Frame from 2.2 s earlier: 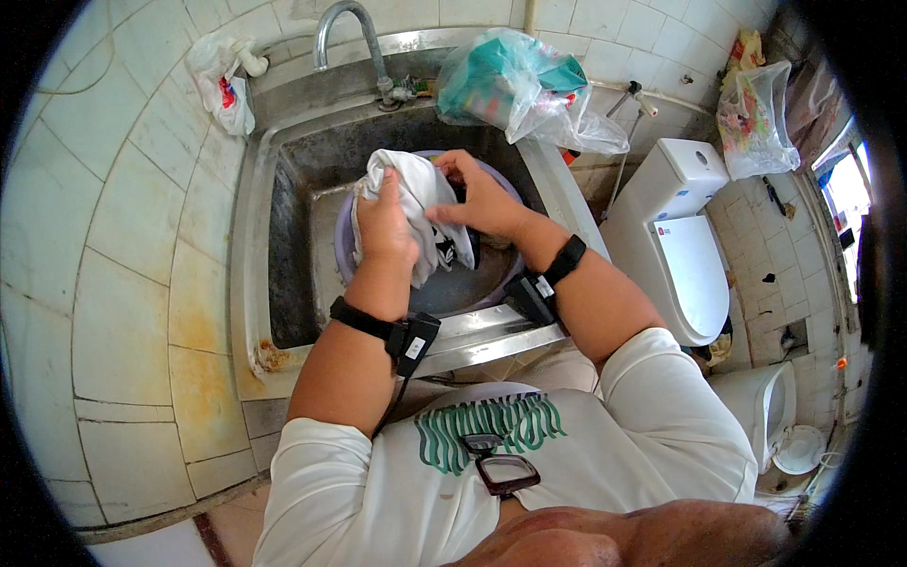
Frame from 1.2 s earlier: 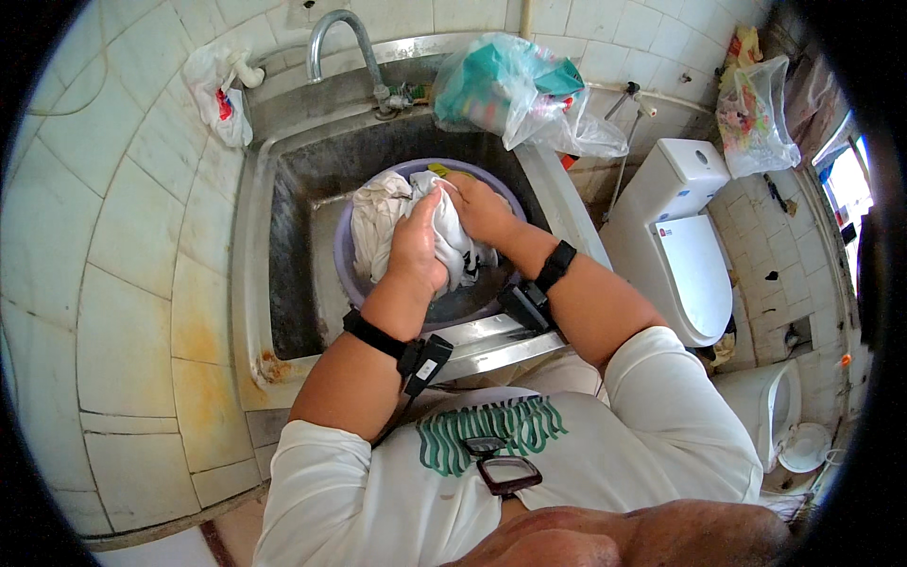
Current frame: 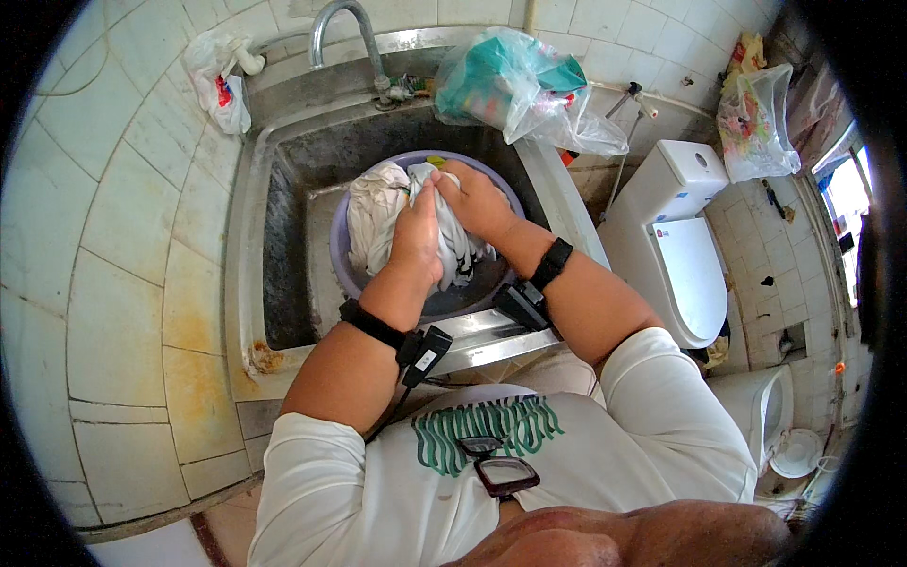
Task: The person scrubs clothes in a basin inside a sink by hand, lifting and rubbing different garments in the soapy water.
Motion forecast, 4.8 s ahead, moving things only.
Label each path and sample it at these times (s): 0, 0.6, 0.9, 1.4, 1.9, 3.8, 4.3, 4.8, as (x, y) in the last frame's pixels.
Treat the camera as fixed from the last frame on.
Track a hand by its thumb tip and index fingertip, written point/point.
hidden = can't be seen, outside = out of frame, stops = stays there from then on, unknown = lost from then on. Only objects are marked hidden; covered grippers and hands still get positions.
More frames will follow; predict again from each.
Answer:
right hand: (435, 177)/(442, 180) (436, 182)/(447, 183) (428, 194)/(440, 194) (428, 191)/(435, 193) (435, 181)/(445, 185) stops

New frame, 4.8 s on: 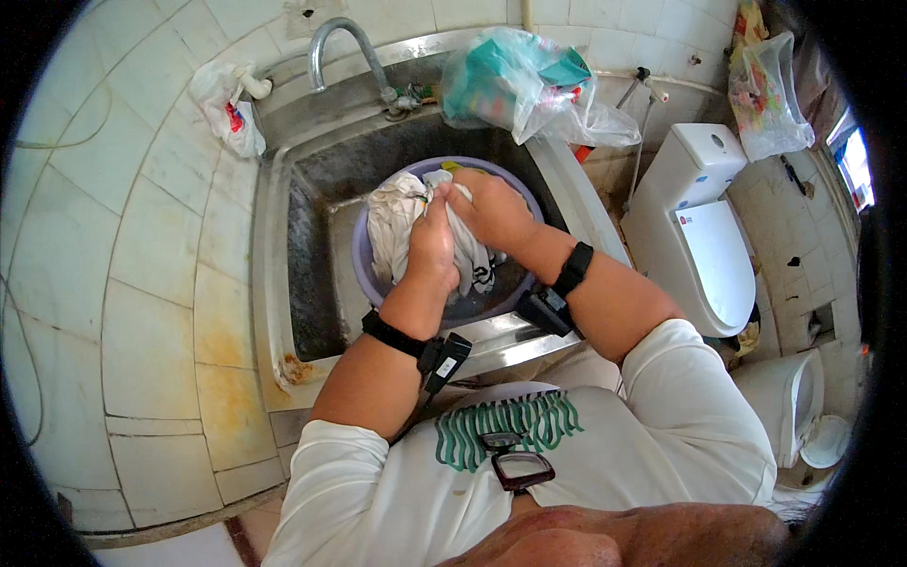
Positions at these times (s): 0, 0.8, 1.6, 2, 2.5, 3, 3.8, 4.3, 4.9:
white shirt with black print: (466, 247) (461, 248) (460, 227) (451, 233) (456, 234) (445, 244) (441, 250) (446, 240) (457, 226)
left hand: (434, 190)/(458, 190) (417, 183)/(444, 185) (445, 194)/(447, 189) (411, 187)/(410, 180) (422, 192)/(421, 186) (448, 228)/(436, 222) (452, 290)/(443, 292) (406, 193)/(399, 189) (408, 177)/(430, 175)
right hand: (444, 193)/(457, 194) (438, 197)/(450, 193) (471, 159)/(466, 163) (460, 192)/(463, 179) (471, 185)/(457, 177) (474, 230)/(460, 229) (504, 288)/(496, 285) (463, 247)/(474, 235) (439, 174)/(444, 174)

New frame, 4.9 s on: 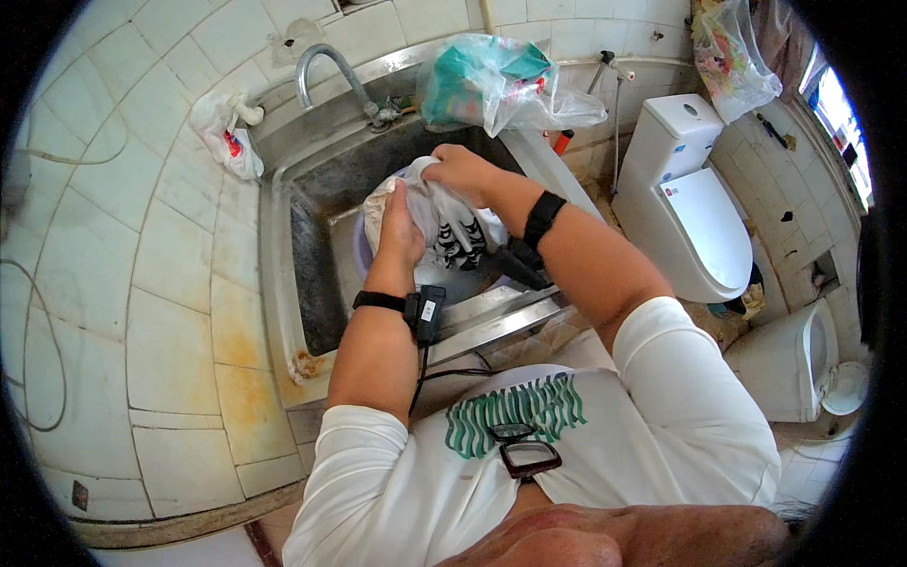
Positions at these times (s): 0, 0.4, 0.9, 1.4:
white shirt with black print: (446, 220) (444, 229) (446, 243) (446, 251)
left hand: (396, 181)/(416, 177) (402, 185)/(418, 179) (409, 189)/(435, 184) (413, 188)/(435, 185)
right hand: (422, 173)/(428, 173) (411, 188)/(422, 188) (411, 194)/(425, 197) (409, 196)/(421, 200)

